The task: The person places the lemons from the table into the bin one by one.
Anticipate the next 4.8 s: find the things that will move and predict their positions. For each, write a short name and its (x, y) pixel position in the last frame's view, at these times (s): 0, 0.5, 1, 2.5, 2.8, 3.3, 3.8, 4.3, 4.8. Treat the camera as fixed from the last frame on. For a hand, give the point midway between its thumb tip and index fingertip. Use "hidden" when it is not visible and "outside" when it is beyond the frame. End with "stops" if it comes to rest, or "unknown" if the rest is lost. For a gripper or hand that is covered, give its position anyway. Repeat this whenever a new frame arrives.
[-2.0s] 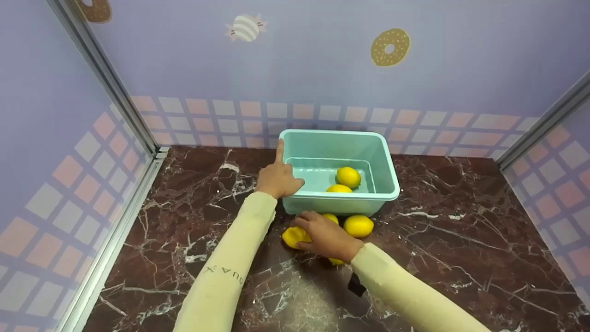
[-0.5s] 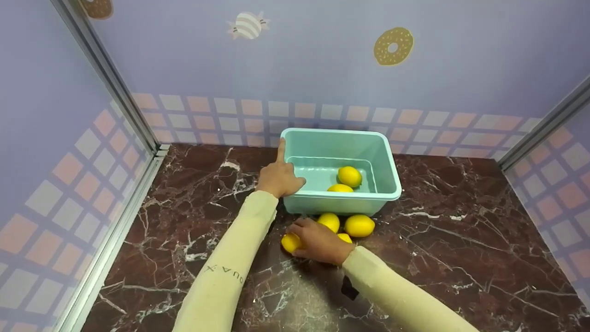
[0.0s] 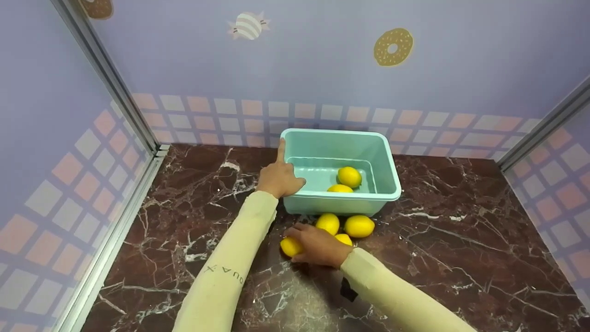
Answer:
yellow lemon: (293, 245) (294, 247) (293, 246) (296, 241) (296, 240) (299, 239) stops
right hand: (286, 244) (286, 246) (286, 245) (289, 240) (290, 239) (291, 238) (292, 236) stops

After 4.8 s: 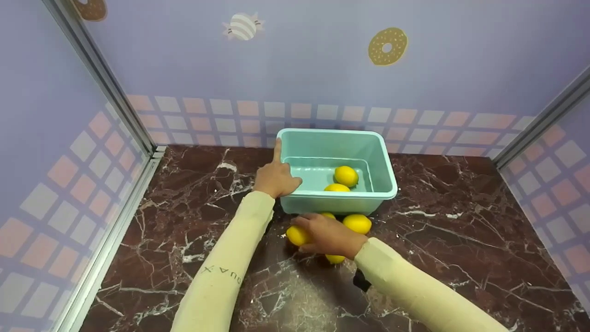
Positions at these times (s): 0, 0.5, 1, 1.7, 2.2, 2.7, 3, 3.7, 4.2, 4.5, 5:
yellow lemon: (299, 235) (301, 233) (302, 233) (304, 230) (305, 230) (306, 228) (307, 227) (309, 224) stops
right hand: (293, 233) (296, 231) (297, 230) (297, 228) (300, 228) (301, 228) (302, 226) (302, 222) stops

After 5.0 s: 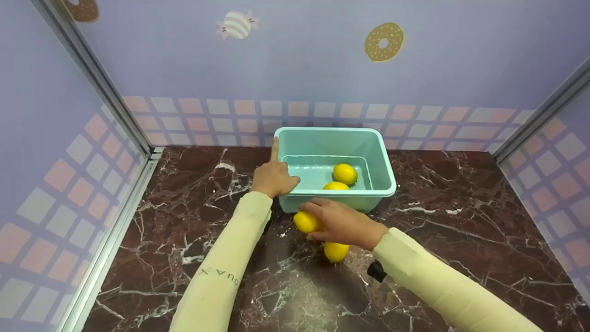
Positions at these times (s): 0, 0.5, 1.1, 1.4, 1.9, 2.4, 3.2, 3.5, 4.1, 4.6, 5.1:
yellow lemon: (308, 221) (309, 217) (312, 214) (313, 211) (313, 209) (315, 206) (318, 200) (319, 198) (321, 194) (322, 190) (324, 185)
right hand: (301, 219) (302, 215) (304, 213) (304, 210) (306, 207) (308, 204) (311, 198) (312, 196) (313, 192) (314, 187) (316, 183)

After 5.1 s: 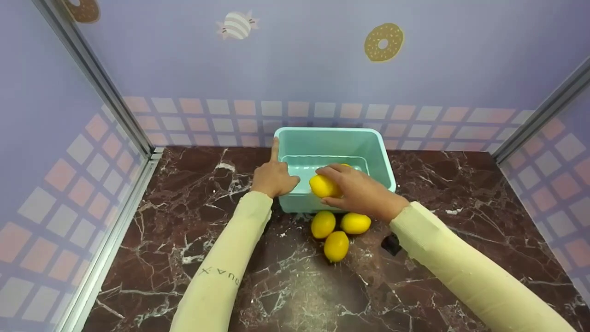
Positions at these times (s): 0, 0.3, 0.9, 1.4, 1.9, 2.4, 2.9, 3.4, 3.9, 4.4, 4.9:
yellow lemon: (324, 185) (324, 183) (324, 180) (326, 178) (329, 175) (328, 171) (329, 168) (328, 166) (328, 162) stops
right hand: (316, 183) (316, 181) (317, 177) (318, 176) (321, 173) (320, 170) (322, 166) (320, 164) (321, 160) stops

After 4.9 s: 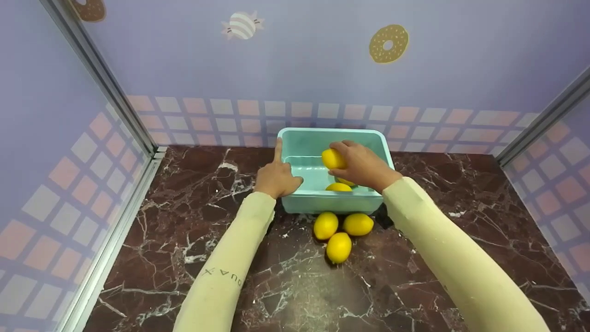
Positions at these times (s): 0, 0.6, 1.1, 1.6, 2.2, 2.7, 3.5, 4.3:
yellow lemon: (334, 160) (335, 157) (298, 172) stops
right hand: (326, 157) (327, 156) (326, 155) (326, 157) (328, 159) (326, 164) (326, 174) (326, 185)

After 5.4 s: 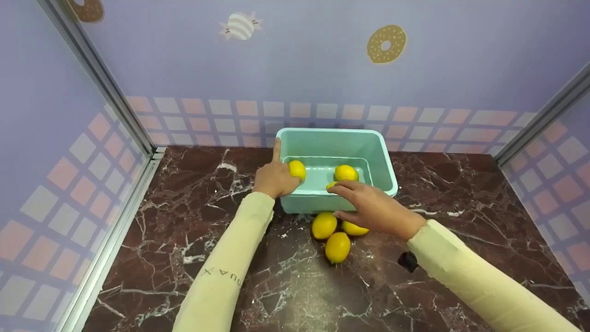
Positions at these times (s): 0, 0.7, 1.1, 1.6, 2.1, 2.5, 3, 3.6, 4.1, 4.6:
right hand: (327, 199) (328, 210) (329, 216) (329, 224) (329, 230) (328, 235) (328, 242) (328, 244) (331, 245) (328, 253)

